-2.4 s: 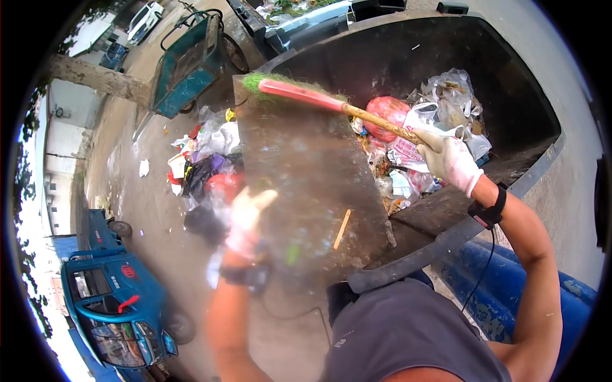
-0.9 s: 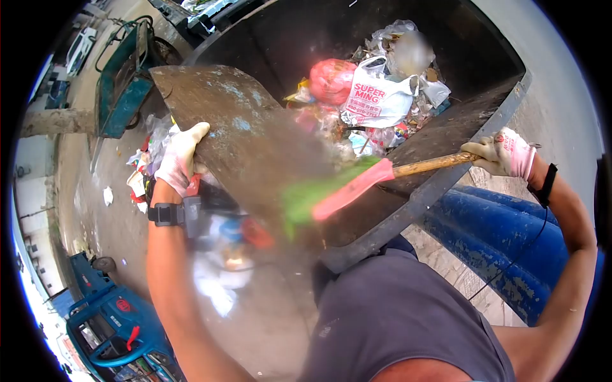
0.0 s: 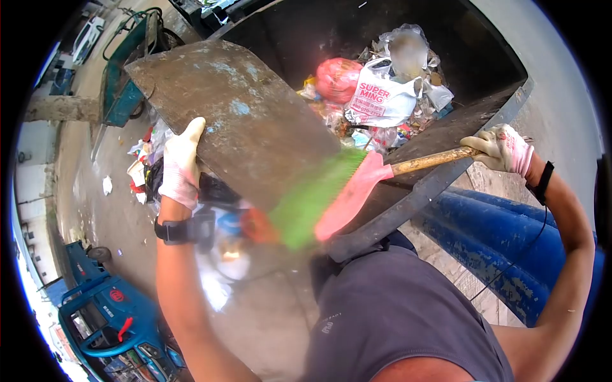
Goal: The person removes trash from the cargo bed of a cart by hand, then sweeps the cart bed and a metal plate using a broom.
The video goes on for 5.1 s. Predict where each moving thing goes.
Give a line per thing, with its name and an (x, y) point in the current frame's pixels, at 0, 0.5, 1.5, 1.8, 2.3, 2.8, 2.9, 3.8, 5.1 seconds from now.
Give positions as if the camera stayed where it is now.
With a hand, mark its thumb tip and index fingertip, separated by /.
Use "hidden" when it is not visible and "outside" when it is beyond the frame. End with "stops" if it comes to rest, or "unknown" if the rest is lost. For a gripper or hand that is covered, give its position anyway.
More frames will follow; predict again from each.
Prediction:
pink broom with green bristles and wooden handle: (375, 173) (411, 88) (407, 61) (403, 51) (392, 26) (231, 42) (204, 64) (163, 253) (138, 264)
rusty flat metal plate: (239, 134) (243, 114) (255, 113) (252, 112) (249, 120) (215, 263) (222, 278) (248, 367) (123, 296)
left hand: (201, 120)/(207, 118) (200, 131)/(198, 125) (218, 157)/(214, 142) (206, 148)/(219, 140) (224, 161)/(233, 150) (226, 293)/(230, 285) (235, 303)/(239, 298) (265, 380)/(261, 378) (127, 306)/(128, 304)
right hand: (478, 157)/(469, 138) (494, 119)/(490, 105) (473, 143)/(469, 134) (466, 152)/(462, 142) (454, 146)/(448, 135) (351, 134)/(347, 123) (326, 149)/(324, 136) (196, 264)/(196, 258) (154, 291)/(157, 294)

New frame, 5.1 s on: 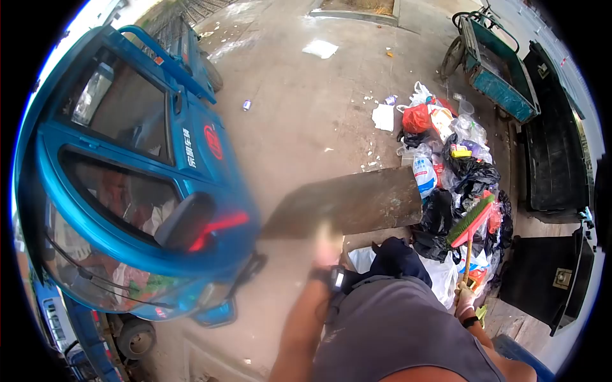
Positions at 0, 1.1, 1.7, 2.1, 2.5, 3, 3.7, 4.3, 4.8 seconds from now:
pink broom with green bristles and wooden handle: (471, 231) (440, 106) (400, 56) (390, 35) (398, 25) (404, 42) (483, 13) (507, 50) (490, 35)
rusty flat metal plate: (346, 203) (309, 85) (296, 47) (293, 27) (303, 8) (328, 1) (368, 2) outside (432, 10)
left hand: (327, 223)/(332, 223) (290, 94)/(296, 96) (281, 53)/(284, 52) (278, 30)/(281, 30) (291, 9)/(295, 9) outside/(316, 0) outside outside outside/(421, 2)
right hand: (462, 281)/(460, 286) (447, 135)/(446, 139) (402, 69)/(403, 74) (394, 44)/(393, 46) (397, 32)/(396, 35) (387, 38)/(386, 41) (445, 7)/(447, 14) (490, 44)/(491, 49) (490, 36)/(490, 40)

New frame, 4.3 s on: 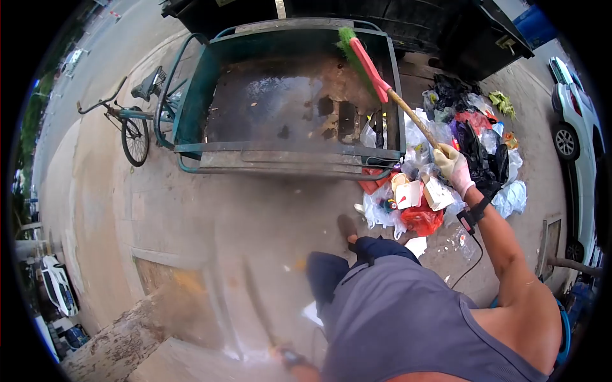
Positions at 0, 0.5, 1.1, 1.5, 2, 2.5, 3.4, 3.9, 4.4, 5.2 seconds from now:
pink broom with green bristles and wooden handle: (380, 84) (285, 108) (311, 89) (332, 70) (322, 61) (319, 57) (276, 117) (325, 109) (313, 90) (222, 92)
rusty flat metal plate: (258, 306) (243, 253) (222, 235) (236, 234) (239, 248) (244, 255) (250, 258) (249, 265) (233, 260) (207, 249)
left hand: (273, 331)/(280, 333) (236, 285)/(242, 284) (216, 262)/(221, 261) (228, 268)/(233, 267) (231, 267)/(236, 265) (245, 270)/(249, 278) (250, 280)/(253, 277) (247, 290)/(251, 285) (234, 292)/(240, 288) (210, 276)/(215, 274)
right hand: (436, 153)/(434, 150) (349, 122)/(352, 122) (355, 99)/(361, 108) (383, 84)/(386, 90) (360, 64)/(364, 65) (359, 65)/(364, 66) (333, 108)/(337, 108) (375, 108)/(380, 110) (362, 95)/(369, 98) (253, 85)/(262, 90)

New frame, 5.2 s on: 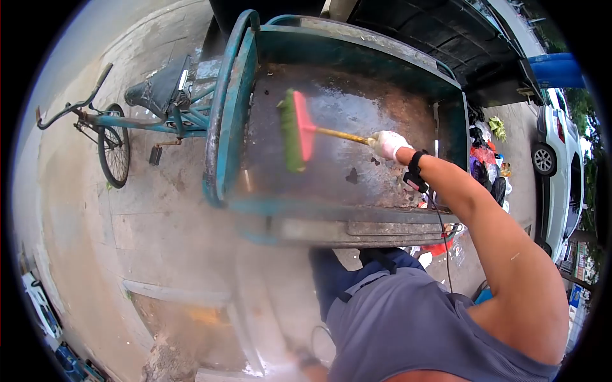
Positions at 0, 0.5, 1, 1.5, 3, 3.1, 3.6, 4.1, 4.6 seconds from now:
pink broom with green bristles and wooden handle: (309, 128) (362, 104) (415, 117) (458, 133) (506, 170) (505, 170) (501, 158) (448, 123) (358, 113)
rusty flat metal plate: (271, 310) (245, 307) (257, 277) (304, 171) (389, 142) (388, 142) (395, 153) (403, 148) (403, 148)
left hand: (289, 340)/(289, 335) (266, 344)/(263, 337) unknown
right hand: (373, 142)/(376, 147) (418, 137)/(418, 148) unknown

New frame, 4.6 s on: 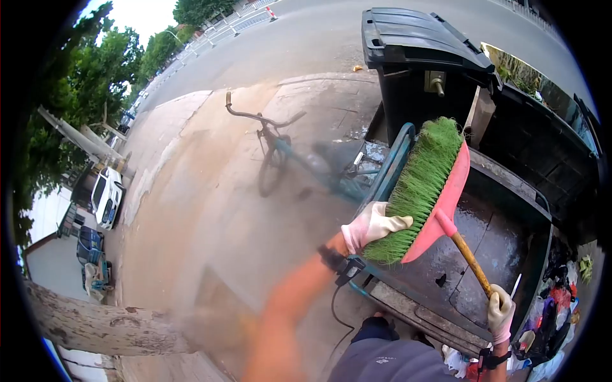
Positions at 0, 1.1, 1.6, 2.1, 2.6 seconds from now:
pink broom with green bristles and wooden handle: (442, 218) (342, 150) (365, 160) (370, 172) (404, 208)
left hand: (412, 218)/(416, 214) (331, 161)/(325, 158) (351, 180)/(349, 180) (359, 189)/(351, 185) (374, 259)/(369, 248)
right hand: (497, 295)/(495, 289) (485, 329)/(489, 321) (481, 338)/(484, 332) (476, 346)/(479, 342) outside

